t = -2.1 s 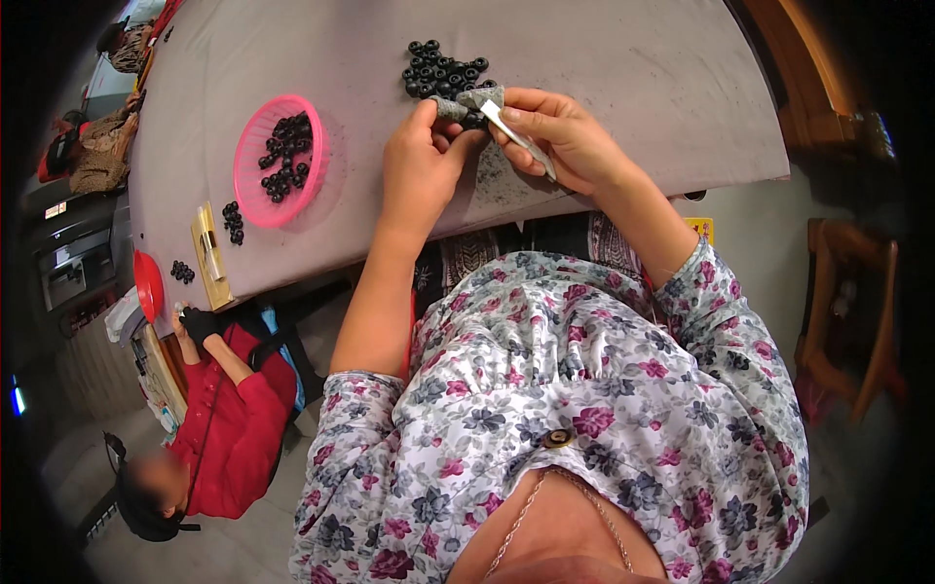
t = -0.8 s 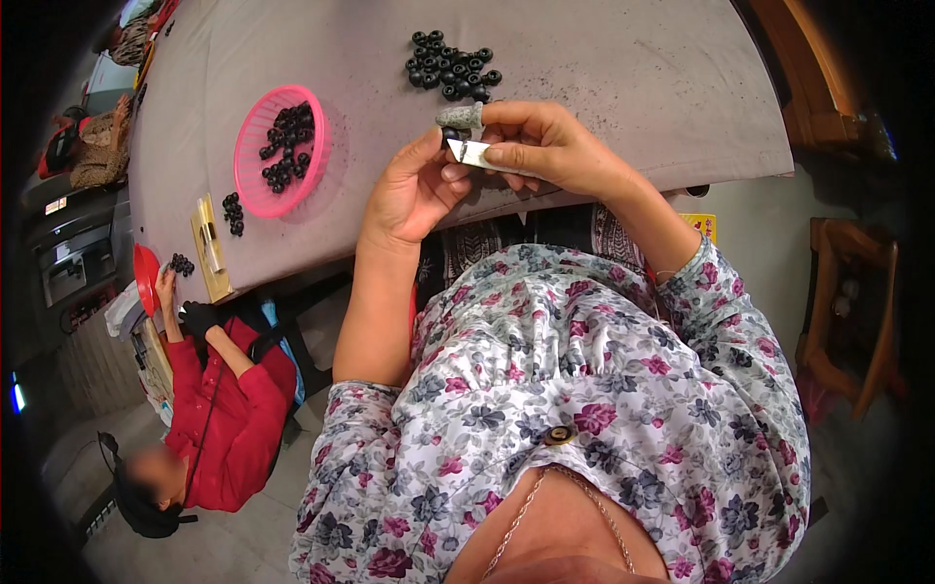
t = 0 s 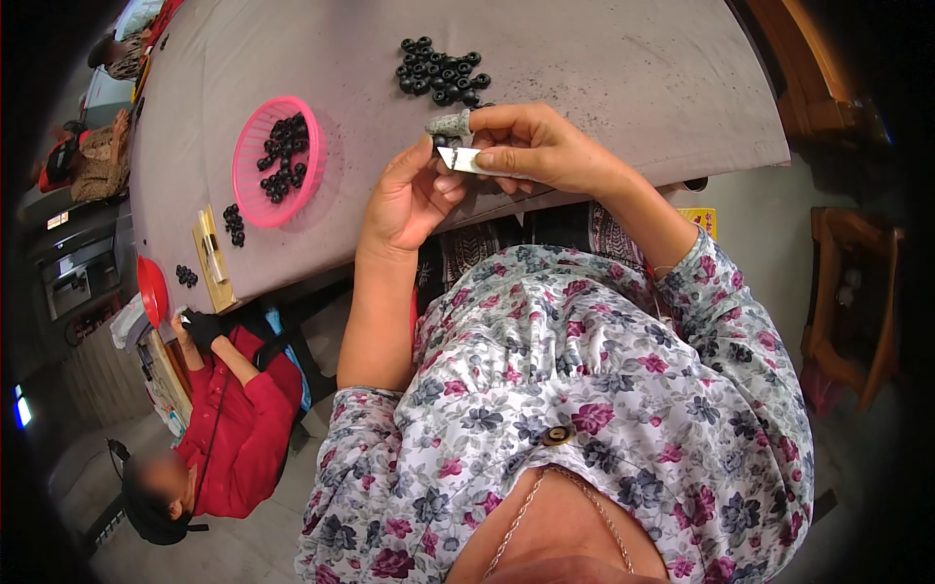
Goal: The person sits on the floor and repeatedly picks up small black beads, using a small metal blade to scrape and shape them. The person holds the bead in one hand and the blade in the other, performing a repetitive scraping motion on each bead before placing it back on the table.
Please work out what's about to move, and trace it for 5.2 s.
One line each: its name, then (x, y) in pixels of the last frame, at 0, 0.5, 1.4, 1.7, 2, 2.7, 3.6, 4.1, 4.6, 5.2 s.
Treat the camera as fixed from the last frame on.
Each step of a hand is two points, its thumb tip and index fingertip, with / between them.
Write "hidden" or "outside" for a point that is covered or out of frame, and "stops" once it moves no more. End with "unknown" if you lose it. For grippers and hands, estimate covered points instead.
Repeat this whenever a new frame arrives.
small metal blade: (470, 161) (473, 155) (513, 119) (521, 112) (517, 115) (474, 139) (469, 154) (472, 151) (482, 140) (537, 84)
black bead: hidden hidden (475, 113) (475, 113) (477, 109) (428, 112) (442, 136) (446, 140) (443, 137) hidden
left hand: (417, 136)/(441, 145) (420, 140)/(445, 147) (287, 146)/(279, 144) (408, 122)/(400, 118) (475, 114)/(455, 112) (414, 112)/(420, 118) (421, 130)/(435, 146) (425, 134)/(442, 148) (422, 131)/(441, 140) (309, 123)/(315, 130)
right hand: (481, 158)/(461, 145) (480, 149)/(461, 144) (507, 93)/(482, 93) (520, 86)/(497, 83) (515, 86)/(492, 88) (482, 136)/(464, 116) (479, 157)/(452, 129) (484, 150)/(463, 134) (487, 134)/(469, 133) (539, 60)/(519, 56)

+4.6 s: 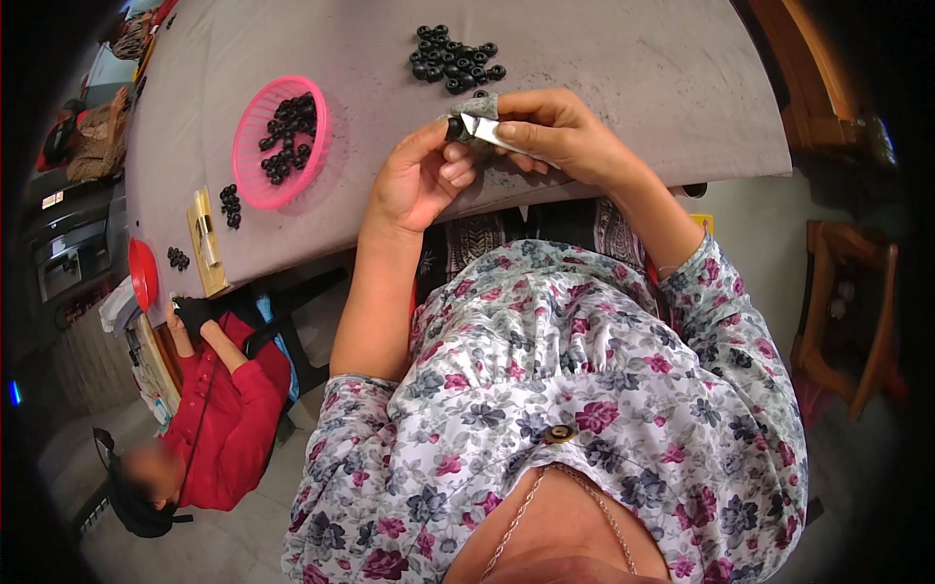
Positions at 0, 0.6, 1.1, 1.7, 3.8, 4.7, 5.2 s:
small metal blade: (494, 134) (552, 84) (539, 84) (519, 89) (497, 178) (493, 187) (492, 185)
black bead: hidden (505, 105) (502, 99) hidden (475, 162) (473, 171) (470, 171)
left hand: (435, 121)/(453, 132) (318, 106)/(323, 114) (494, 102)/(481, 98) (495, 110)/(492, 103) (455, 154)/(475, 163) (452, 167)/(468, 181) (448, 169)/(469, 175)
right hand: (500, 129)/(481, 127) (556, 60)/(537, 54) (540, 58)/(527, 58) (517, 66)/(503, 64) (503, 181)/(488, 169) (500, 189)/(485, 178) (497, 185)/(485, 188)

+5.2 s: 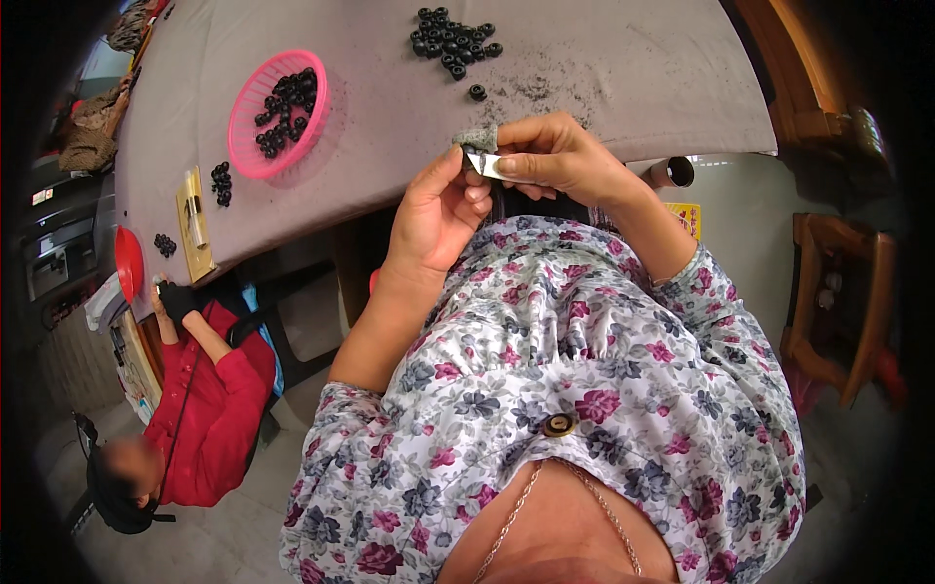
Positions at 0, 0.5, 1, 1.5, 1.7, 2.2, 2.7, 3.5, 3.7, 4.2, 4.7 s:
small metal blade: (494, 166) (493, 162) (494, 168) (493, 166) (490, 165) (504, 158) (540, 115) (539, 116) (512, 126) (505, 134) (504, 143)
black bead: (476, 92) (476, 92) (476, 92) (476, 92) (476, 92) (476, 92) (476, 92) (472, 92) (481, 94) (483, 120) (487, 123)
left hand: (447, 149)/(469, 156) (449, 147)/(473, 152) (449, 148)/(473, 151) (446, 146)/(466, 151) (445, 147)/(462, 153) (445, 145)/(468, 150) (288, 96)/(279, 94) (481, 98)/(464, 94) (463, 89)/(469, 102) (463, 109)/(475, 121) (464, 119)/(484, 128)
right hand: (500, 166)/(486, 169) (502, 164)/(485, 158) (504, 168)/(485, 165) (498, 164)/(489, 169) (494, 162)/(487, 171) (498, 146)/(486, 156) (536, 94)/(522, 104) (533, 97)/(516, 98) (517, 122)/(499, 94) (512, 138)/(493, 119) (513, 142)/(499, 138)

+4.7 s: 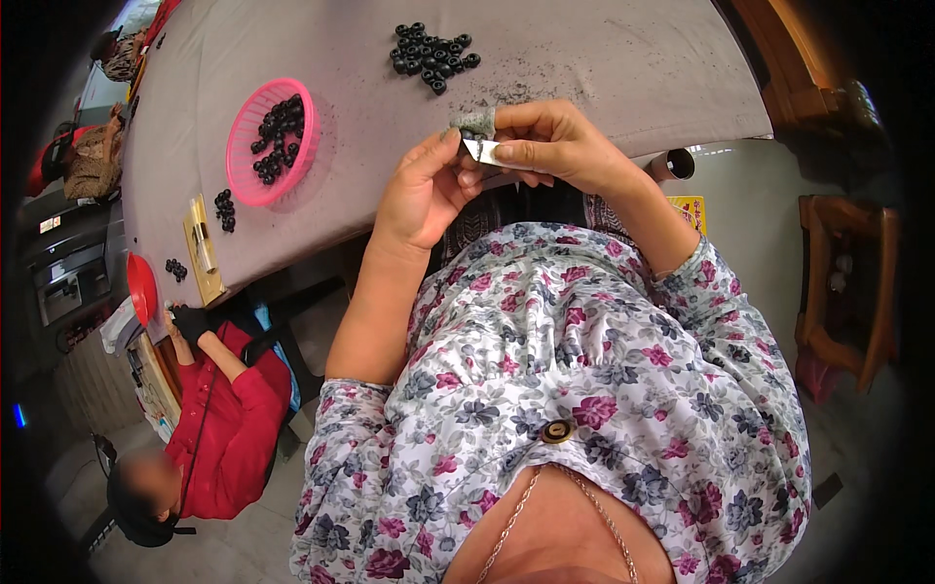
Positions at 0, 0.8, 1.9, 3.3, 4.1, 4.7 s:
small metal blade: (489, 153) (495, 143) (524, 129) (490, 153) (494, 154) (522, 131)
black bead: (438, 86) (438, 86) (428, 79) (465, 132) (466, 146) hidden
left hand: (448, 133)/(470, 140) (447, 132)/(463, 139) (440, 80)/(419, 83) (444, 127)/(463, 137) (447, 136)/(470, 146) (382, 127)/(387, 129)
right hand: (497, 152)/(485, 148) (498, 135)/(488, 142) (513, 103)/(501, 117) (498, 153)/(477, 137) (498, 153)/(483, 154) (510, 111)/(495, 119)

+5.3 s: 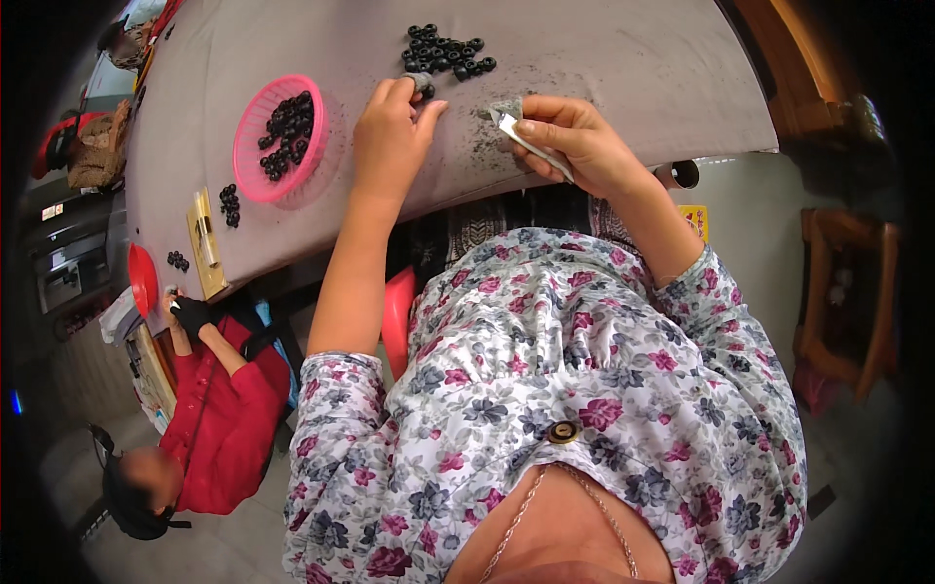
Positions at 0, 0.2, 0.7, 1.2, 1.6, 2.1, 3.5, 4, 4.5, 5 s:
small metal blade: (529, 142) (531, 143) (505, 149) (503, 149) (502, 148) (509, 146) (532, 142) (531, 137) (531, 139) (517, 145)
black bead: (427, 92) (425, 92) (472, 125) (476, 129) (475, 134) (477, 136) hidden hidden hidden hidden
black bead: hidden hidden hidden hidden hidden hidden hidden (409, 135) (409, 133) (439, 144)
pile of black beads: (444, 53) (444, 53) (444, 53) (444, 53) (444, 53) (444, 53) (469, 74) (451, 87) stops
left hand: (440, 103)/(419, 98) (438, 98)/(417, 93) (453, 116)/(467, 132) (455, 123)/(477, 132) (455, 128)/(473, 139) (458, 131)/(473, 140) (470, 85)/(455, 63) (402, 127)/(391, 126) (428, 136)/(404, 130) (427, 141)/(439, 146)
right hand: (516, 123)/(507, 133) (518, 122)/(509, 134) (510, 142)/(486, 108) (509, 146)/(490, 136) (507, 145)/(491, 141) (508, 135)/(494, 139) (520, 118)/(504, 126) (519, 115)/(505, 124) (519, 118)/(503, 125) (513, 130)/(490, 113)

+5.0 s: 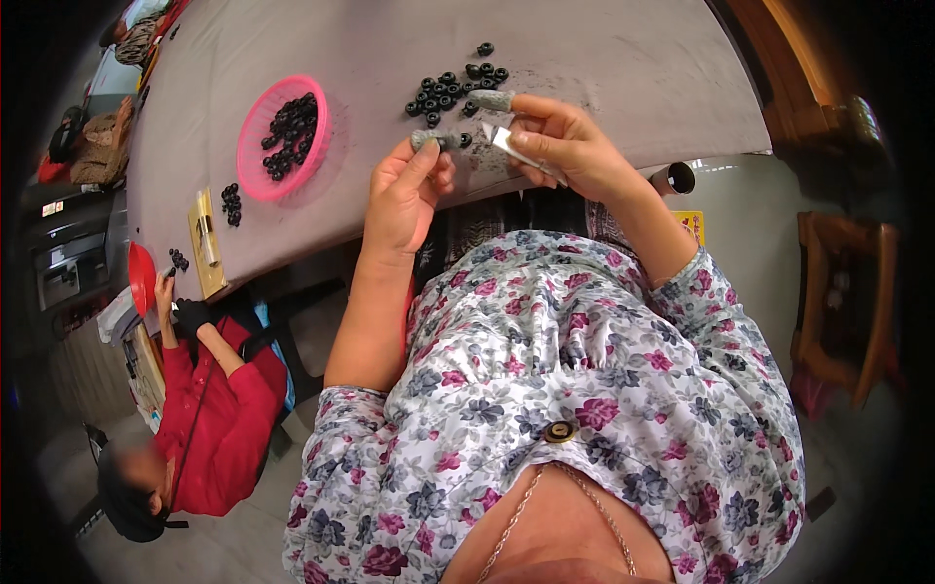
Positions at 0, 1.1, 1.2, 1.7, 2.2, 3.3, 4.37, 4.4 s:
small metal blade: (517, 149) (500, 172) (499, 173) (520, 161) (531, 149) (509, 170) stops
black bead: (441, 146) (472, 159) (471, 160) (474, 155) hidden hidden hidden hidden
black bead: (465, 140) (465, 140) (465, 140) (465, 140) (465, 140) (481, 156) stops
left hand: (429, 143)/(440, 149) (453, 153)/(471, 160) (453, 152)/(472, 161) (455, 148)/(473, 156) (314, 116)/(304, 126) (467, 150)/(476, 160) stops
right hand: (514, 134)/(492, 117) (505, 171)/(485, 166) (506, 168)/(491, 172) (513, 146)/(499, 154) (519, 123)/(505, 131) (515, 161)/(481, 138) (509, 156)/(498, 166) (509, 156)/(498, 166)

